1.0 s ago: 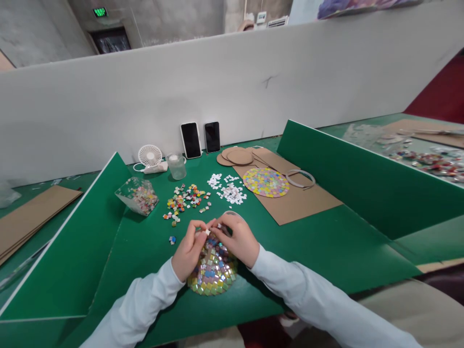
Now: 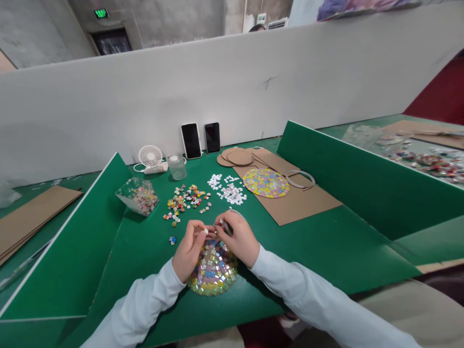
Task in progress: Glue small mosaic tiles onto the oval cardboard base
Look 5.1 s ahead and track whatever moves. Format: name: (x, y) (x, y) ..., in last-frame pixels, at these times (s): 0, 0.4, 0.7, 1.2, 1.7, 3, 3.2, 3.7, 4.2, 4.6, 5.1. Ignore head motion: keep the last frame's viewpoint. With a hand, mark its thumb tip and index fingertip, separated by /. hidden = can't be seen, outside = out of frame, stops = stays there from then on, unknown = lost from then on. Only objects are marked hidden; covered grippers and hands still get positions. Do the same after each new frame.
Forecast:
small white adhesive square: (206, 231) (207, 233) (207, 233) (203, 231) (201, 227) (195, 222) (202, 227) (208, 231) (209, 231) hidden hidden
left hand: (207, 230)/(205, 231) (206, 232)/(207, 232) (206, 233)/(206, 232) (203, 230)/(203, 230) (201, 227)/(201, 227) (194, 224)/(193, 223) (202, 226)/(200, 225) (210, 231)/(206, 231) (210, 232)/(207, 232) (209, 231)/(209, 229) (205, 228)/(206, 229)
right hand: (219, 226)/(216, 228) (217, 227)/(213, 228) (218, 228)/(214, 229) (219, 231)/(213, 229) (215, 229)/(211, 226) (212, 232)/(206, 228) (213, 228)/(208, 222) (210, 232)/(206, 220) (210, 232)/(206, 222) (209, 232)/(208, 233) (213, 228)/(209, 231)

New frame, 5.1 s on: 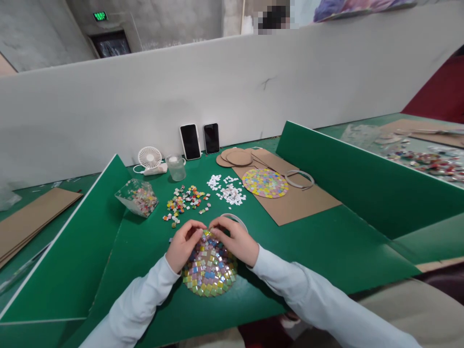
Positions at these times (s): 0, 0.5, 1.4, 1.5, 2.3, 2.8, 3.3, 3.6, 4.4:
left hand: (204, 229)/(206, 230) (203, 229)/(204, 236) (205, 236)/(201, 242) (206, 237)/(202, 243) (205, 236)/(203, 246) (207, 231)/(204, 238) (205, 229)/(203, 236) (199, 226)/(199, 232) (193, 221)/(197, 224)
right hand: (212, 229)/(208, 231) (213, 231)/(208, 234) (211, 238)/(202, 234) (211, 238)/(202, 234) (211, 239)/(210, 243) (212, 233)/(209, 238) (212, 234)/(206, 235) (213, 235)/(207, 237) (221, 233)/(208, 230)

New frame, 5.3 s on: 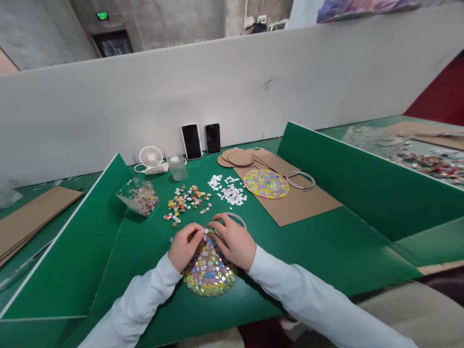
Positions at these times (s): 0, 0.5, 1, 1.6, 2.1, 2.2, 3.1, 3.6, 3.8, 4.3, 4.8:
small blue mosaic tile: (207, 231) (208, 235) (208, 238) (209, 242) (210, 241) (210, 241) (208, 239) (211, 241) stops
left hand: (204, 230)/(206, 237) (209, 232)/(209, 238) (208, 231)/(205, 234) (213, 237)/(206, 237) (213, 236)/(207, 238) (213, 236)/(207, 238) (210, 234)/(207, 235) (212, 235)/(210, 236) (210, 234)/(209, 236) (211, 233)/(210, 234) (200, 224)/(202, 224)
right hand: (215, 234)/(207, 227) (211, 235)/(207, 234) (213, 235)/(208, 236) (212, 237)/(209, 239) (214, 237)/(210, 241) (214, 236)/(211, 241) (213, 234)/(209, 237) (214, 235)/(212, 239) stops

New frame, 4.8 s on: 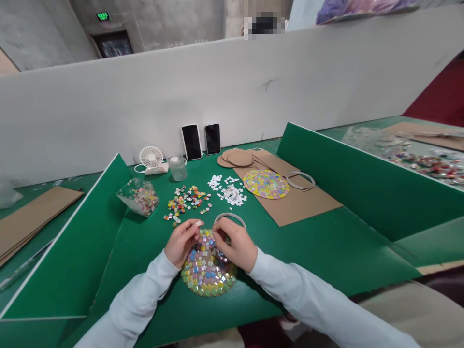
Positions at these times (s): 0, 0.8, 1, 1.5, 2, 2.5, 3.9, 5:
left hand: (200, 224)/(202, 224) (202, 226)/(198, 230) (202, 226)/(198, 229) (202, 227)/(199, 230) (203, 227)/(199, 229) (203, 227)/(199, 230) (197, 221)/(191, 225) (209, 232)/(203, 232)
right hand: (217, 233)/(214, 237) (239, 202)/(233, 203) (241, 201)/(234, 202) (239, 202)/(232, 204) (237, 207)/(229, 204) (233, 207)/(229, 210) (230, 208)/(224, 206) (218, 222)/(211, 223)

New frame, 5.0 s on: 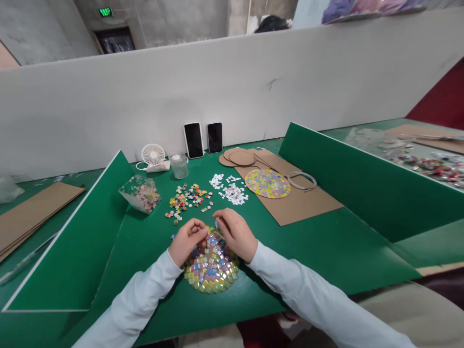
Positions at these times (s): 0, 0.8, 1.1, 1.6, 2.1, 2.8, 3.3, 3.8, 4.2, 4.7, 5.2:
left hand: (211, 229)/(204, 230) (203, 220)/(208, 227) (203, 220)/(207, 229) (201, 222)/(202, 231) (203, 226)/(205, 234) (205, 233)/(208, 237) (203, 247)/(205, 250) (202, 259)/(211, 255) (205, 266)/(214, 257) (206, 264)/(214, 254) (206, 263)/(213, 251)
right hand: (220, 220)/(212, 221) (215, 226)/(209, 225) (214, 227)/(210, 228) (213, 237)/(213, 238) (213, 252)/(214, 251) (214, 250)/(213, 251) (214, 250)/(211, 252) (213, 242)/(212, 245) (215, 235)/(214, 239) stops

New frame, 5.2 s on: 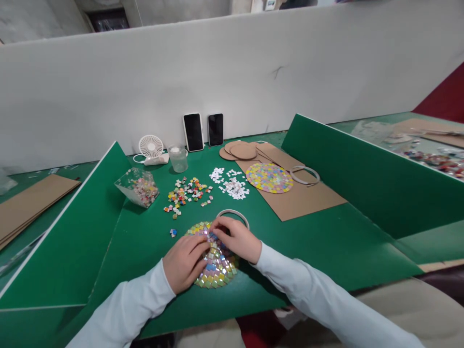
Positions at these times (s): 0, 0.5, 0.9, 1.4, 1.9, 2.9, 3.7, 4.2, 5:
left hand: (205, 259)/(212, 246) (190, 245)/(201, 242) (199, 248)/(199, 229) (209, 295)/(205, 229) (208, 273)/(200, 226) (190, 239)/(191, 217) (164, 213)/(168, 214) (174, 228)/(172, 229) (176, 208)/(177, 206)
right hand: (214, 229)/(211, 234) (217, 221)/(214, 224) (217, 225)/(214, 223) (229, 212)/(222, 211) (243, 190)/(239, 189) (243, 191)/(239, 193) (244, 187)/(245, 190) (248, 187)/(245, 186) (244, 190)/(241, 190)

